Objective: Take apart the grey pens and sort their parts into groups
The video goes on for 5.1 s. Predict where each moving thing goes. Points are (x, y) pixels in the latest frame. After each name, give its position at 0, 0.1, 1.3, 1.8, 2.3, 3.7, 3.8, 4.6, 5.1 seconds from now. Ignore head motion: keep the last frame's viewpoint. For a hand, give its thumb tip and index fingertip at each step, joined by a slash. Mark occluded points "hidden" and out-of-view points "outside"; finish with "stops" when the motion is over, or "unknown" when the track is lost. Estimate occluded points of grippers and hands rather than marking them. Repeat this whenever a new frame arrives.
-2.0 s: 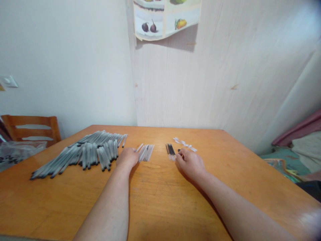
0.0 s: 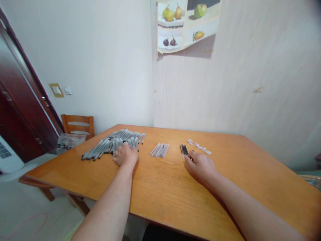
grey pen (barrel): hidden hidden hidden hidden (169, 143) (189, 155) stops
clear pen cap: hidden hidden hidden hidden (173, 136) (194, 149) stops
left hand: (133, 147)/(129, 147) (132, 148)/(128, 148) (130, 151)/(124, 153) (131, 148)/(129, 149) (170, 146)/(169, 145) (189, 155)/(192, 160) stops
right hand: (186, 156)/(190, 163) (186, 156)/(191, 163) (186, 157)/(191, 164) (186, 157)/(190, 163) (191, 151)/(193, 158) (196, 143)/(194, 150) stops

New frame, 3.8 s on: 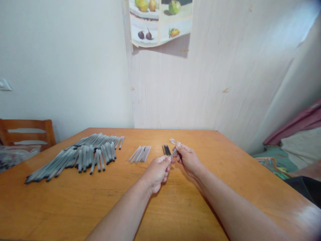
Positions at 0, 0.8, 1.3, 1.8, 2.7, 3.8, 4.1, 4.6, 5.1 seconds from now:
grey pen (barrel): (171, 157) (170, 158) (170, 158) (161, 157) (155, 154) (152, 152) stops
clear pen cap: (176, 151) (175, 151) (175, 151) (197, 140) (191, 149) stops
small black pen end plug: hidden hidden hidden hidden (152, 164) (158, 164) (161, 162) (163, 160) (163, 159)
left hand: (171, 157)/(174, 162) (171, 158)/(174, 161) (170, 158)/(173, 162) (162, 156)/(165, 158) (157, 154)/(159, 155) (155, 151)/(154, 149) (156, 151)/(154, 149) (157, 151)/(157, 150) (158, 151)/(157, 151)
right hand: (176, 143)/(175, 151) (176, 144)/(175, 151) (177, 143)/(175, 150) (197, 138)/(196, 140) (193, 153)/(193, 154) (162, 162)/(163, 167) (162, 160)/(161, 167) (163, 159)/(165, 166) (164, 160)/(165, 166)

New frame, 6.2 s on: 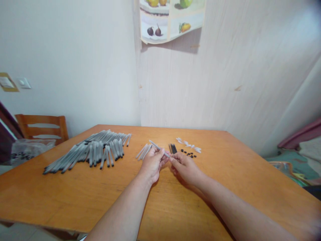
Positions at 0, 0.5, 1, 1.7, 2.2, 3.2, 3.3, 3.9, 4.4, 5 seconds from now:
grey pen (barrel): (160, 149) (159, 149) (159, 149) (160, 150) (159, 152) (157, 150) (157, 150) (157, 151) (160, 151) (139, 145)
small black pen end plug: hidden hidden (171, 157) (171, 159) (173, 159) (188, 156) (188, 156) (190, 158) hidden hidden
left hand: (165, 149)/(163, 151) (164, 149)/(162, 151) (165, 149)/(162, 151) (166, 149)/(163, 152) (164, 149)/(161, 151) (161, 148)/(160, 149) (161, 148)/(160, 149) (162, 148)/(160, 150) (165, 149)/(162, 151) (145, 141)/(144, 145)
right hand: (169, 159)/(171, 164) (170, 159)/(172, 164) (170, 161)/(172, 163) (174, 162)/(173, 163) (174, 163)/(174, 163) (190, 159)/(189, 158) (190, 159)/(189, 158) (193, 154)/(192, 155) (173, 160)/(173, 164) (180, 159)/(179, 162)

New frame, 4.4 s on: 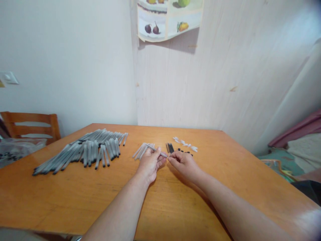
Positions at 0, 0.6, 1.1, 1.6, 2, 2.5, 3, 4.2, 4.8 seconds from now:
grey pen (barrel): (157, 151) (136, 144) (131, 143) (132, 142) (134, 142) (135, 141) (135, 141) (136, 151) (138, 150)
black ink refill: hidden (162, 151) (174, 144) (175, 152) (173, 150) stops
left hand: (162, 148)/(159, 150) (142, 140)/(141, 144) (137, 139)/(137, 144) (137, 141)/(137, 144) (137, 141)/(136, 143) (136, 144)/(136, 144) (135, 147)/(135, 144) (137, 151)/(138, 149) (138, 151)/(138, 150)
right hand: (170, 159)/(170, 163) (177, 158)/(176, 161) (183, 151)/(184, 156) (178, 155)/(180, 158) (177, 156)/(179, 160) (174, 156)/(179, 160) (177, 154)/(180, 158) stops

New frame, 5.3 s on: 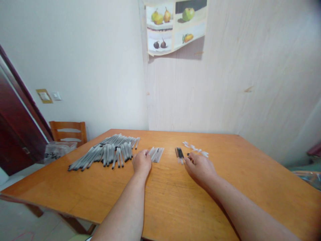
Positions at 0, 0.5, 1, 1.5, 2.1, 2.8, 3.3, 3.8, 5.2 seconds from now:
grey pen (barrel): (115, 160) (115, 160) (115, 160) (115, 160) (115, 160) (115, 160) (115, 160) hidden (143, 141)
left hand: (148, 154)/(149, 153) (145, 154)/(145, 151) (144, 155)/(146, 155) (147, 154)/(148, 155) (145, 154)/(147, 152) (144, 155)/(143, 151) (138, 154)/(138, 151) (115, 163)/(109, 161) (142, 147)/(141, 143)

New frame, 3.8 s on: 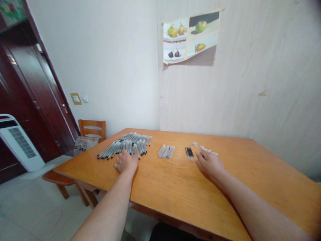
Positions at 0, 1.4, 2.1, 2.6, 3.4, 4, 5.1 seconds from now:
grey pen (barrel): hidden (157, 138) (196, 151) stops
clear pen cap: hidden (159, 129) (204, 145) (202, 147) stops
left hand: (133, 155)/(128, 153) (155, 143)/(155, 140) (192, 156)/(192, 156) (194, 155)/(194, 159) (194, 154)/(194, 161) (193, 152)/(194, 160) (195, 153)/(195, 160)
right hand: (197, 154)/(201, 162) (198, 154)/(201, 161) (211, 141)/(206, 147) (204, 143)/(204, 149) stops

